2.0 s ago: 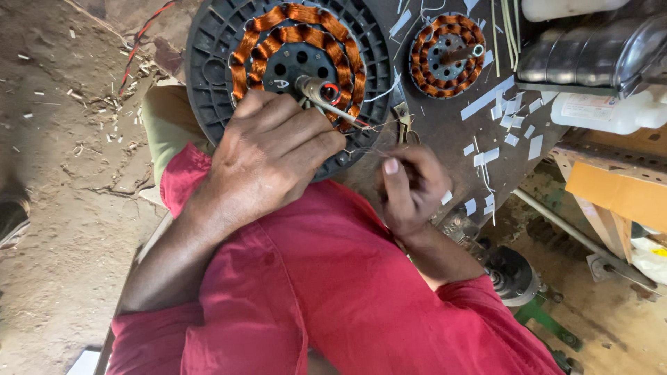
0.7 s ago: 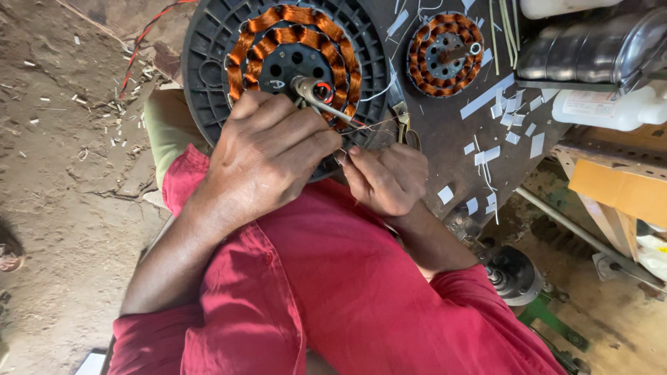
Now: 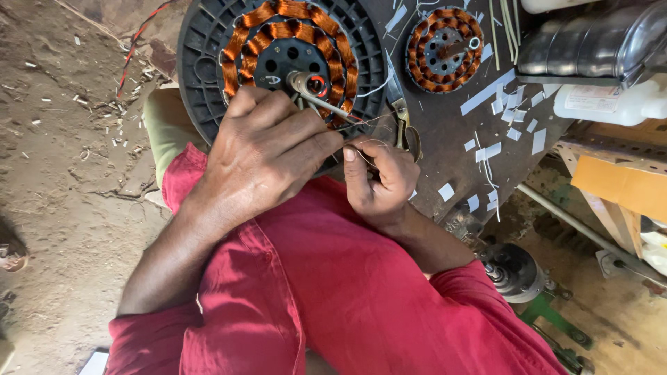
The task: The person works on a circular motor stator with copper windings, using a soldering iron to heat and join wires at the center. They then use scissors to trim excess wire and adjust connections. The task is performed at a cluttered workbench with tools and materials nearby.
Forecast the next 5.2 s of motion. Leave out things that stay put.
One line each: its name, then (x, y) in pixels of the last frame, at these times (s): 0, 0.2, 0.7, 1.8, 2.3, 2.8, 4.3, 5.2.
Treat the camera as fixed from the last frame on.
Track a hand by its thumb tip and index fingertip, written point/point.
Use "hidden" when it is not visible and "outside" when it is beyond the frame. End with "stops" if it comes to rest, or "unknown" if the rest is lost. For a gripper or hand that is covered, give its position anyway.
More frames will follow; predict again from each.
left hand: (330, 150)/(336, 136) (330, 149)/(336, 133) (325, 150)/(330, 138) (329, 152)/(333, 142) (330, 150)/(333, 142) (326, 152)/(334, 144) (327, 155)/(333, 145) (276, 160)/(266, 87)
right hand: (348, 146)/(354, 146) (348, 145)/(350, 146) (352, 148)/(366, 147) (336, 149)/(356, 151) (337, 173)/(341, 159) (342, 148)/(354, 150) (340, 153)/(352, 155) (369, 171)/(397, 132)

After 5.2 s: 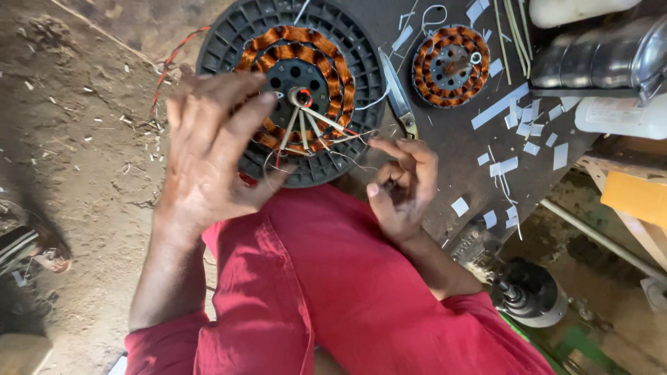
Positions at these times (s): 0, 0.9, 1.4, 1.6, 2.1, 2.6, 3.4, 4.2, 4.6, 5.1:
large copper-wound motor stator: (294, 90) (293, 85) (297, 81) (299, 78) (308, 84) (302, 81) (285, 83) (289, 87) (290, 87) (296, 92)
left hand: (284, 168)/(272, 101) (325, 161)/(325, 135) (325, 158)/(345, 142) (335, 154)/(345, 141) (336, 156)/(356, 144) (342, 151)/(364, 127) (342, 143)/(348, 135) (354, 147)/(348, 141) (357, 149)/(354, 135) (345, 156)/(359, 141)
right hand: (373, 180)/(400, 143) (338, 164)/(336, 142) (370, 159)/(379, 155) (381, 166)/(384, 161) (372, 147)/(373, 148) (381, 162)/(391, 161) (387, 124)/(390, 124) (376, 124)/(378, 133) (365, 150)/(375, 151) (402, 121)/(398, 124)

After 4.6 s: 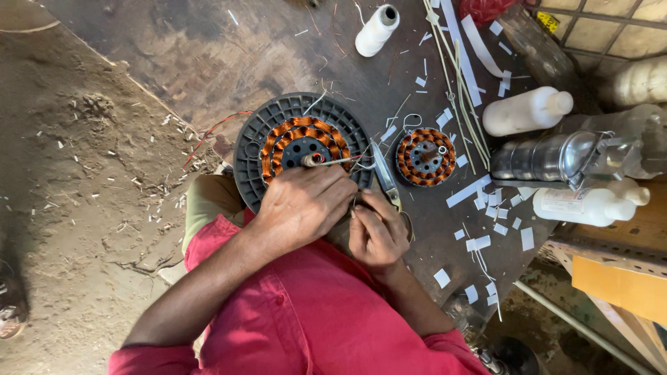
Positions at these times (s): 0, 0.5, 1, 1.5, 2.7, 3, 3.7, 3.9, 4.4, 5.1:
large copper-wound motor stator: (304, 155) (308, 159) (311, 161) (312, 159) (312, 162) stops
left hand: (350, 202)/(348, 191) (340, 207)/(351, 195) (342, 210)/(353, 197) (342, 210)/(355, 198) (342, 213)/(355, 201) stops
right hand: (355, 206)/(363, 205) (383, 188)/(380, 190) (359, 206)/(365, 205) (373, 200)/(376, 193) (359, 209)/(361, 207) (370, 203)/(376, 197) (387, 204)/(397, 193) (362, 212)/(372, 210) (372, 205)/(373, 201) (379, 215)/(384, 201)

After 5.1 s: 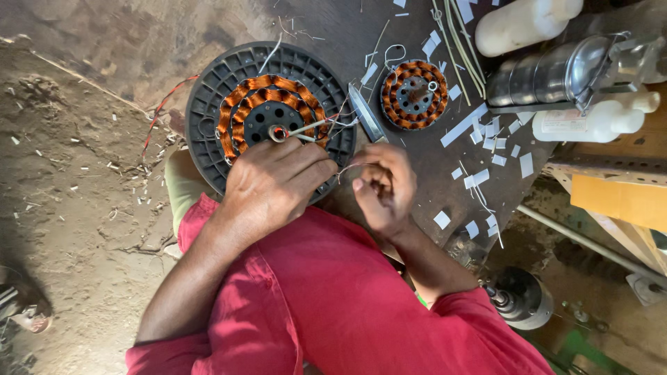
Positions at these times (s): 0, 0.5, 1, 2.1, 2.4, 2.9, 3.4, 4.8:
right hand: (359, 172)/(364, 155) (339, 185)/(340, 177) (342, 174)/(345, 171) (337, 172)/(342, 175) (338, 180)/(338, 176) (339, 172)/(348, 169) (361, 174)/(353, 176) (354, 171)/(343, 177)

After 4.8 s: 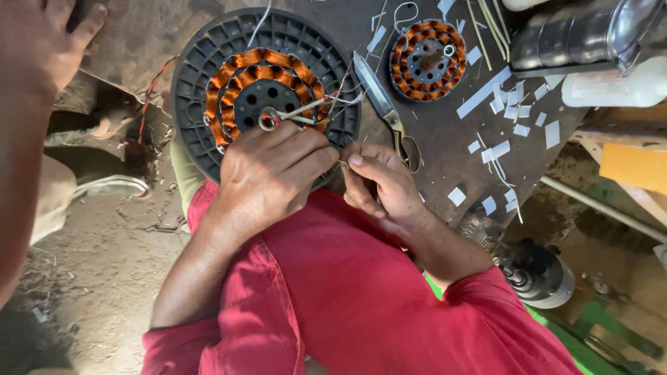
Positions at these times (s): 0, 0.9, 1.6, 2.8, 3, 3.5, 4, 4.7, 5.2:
right hand: (361, 155)/(349, 161) (340, 177)/(344, 170) (346, 174)/(338, 179) (348, 165)/(351, 159) (356, 165)/(346, 171) (343, 167)/(352, 163) (339, 168)/(351, 163) (339, 172)/(353, 160) (362, 159)/(356, 170)

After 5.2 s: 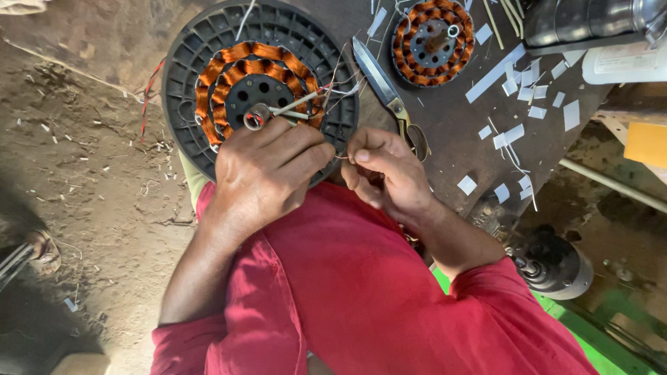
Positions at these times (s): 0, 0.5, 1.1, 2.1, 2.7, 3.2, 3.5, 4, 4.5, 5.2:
brass-handled metal scissors: (396, 106) (399, 108) (398, 127) (384, 174) (385, 168) (403, 152) (403, 148) (400, 143) (413, 125) (418, 117)
left hand: (314, 158)/(328, 147) (330, 156)/(327, 148) (326, 156)/(328, 146) (332, 153)/(331, 144) (328, 152)/(328, 146) (342, 149)/(332, 118) (343, 138)/(335, 104) (343, 141)/(337, 115) (346, 145)/(340, 124) (344, 144)/(339, 124)
right hand: (364, 151)/(358, 162) (413, 156)/(417, 132) (395, 137)/(406, 100) (358, 153)/(360, 141) (354, 149)/(359, 138) (375, 142)/(368, 126) (369, 136)/(365, 125) (363, 124)/(365, 118) (375, 109)/(370, 88) (385, 110)/(373, 87)

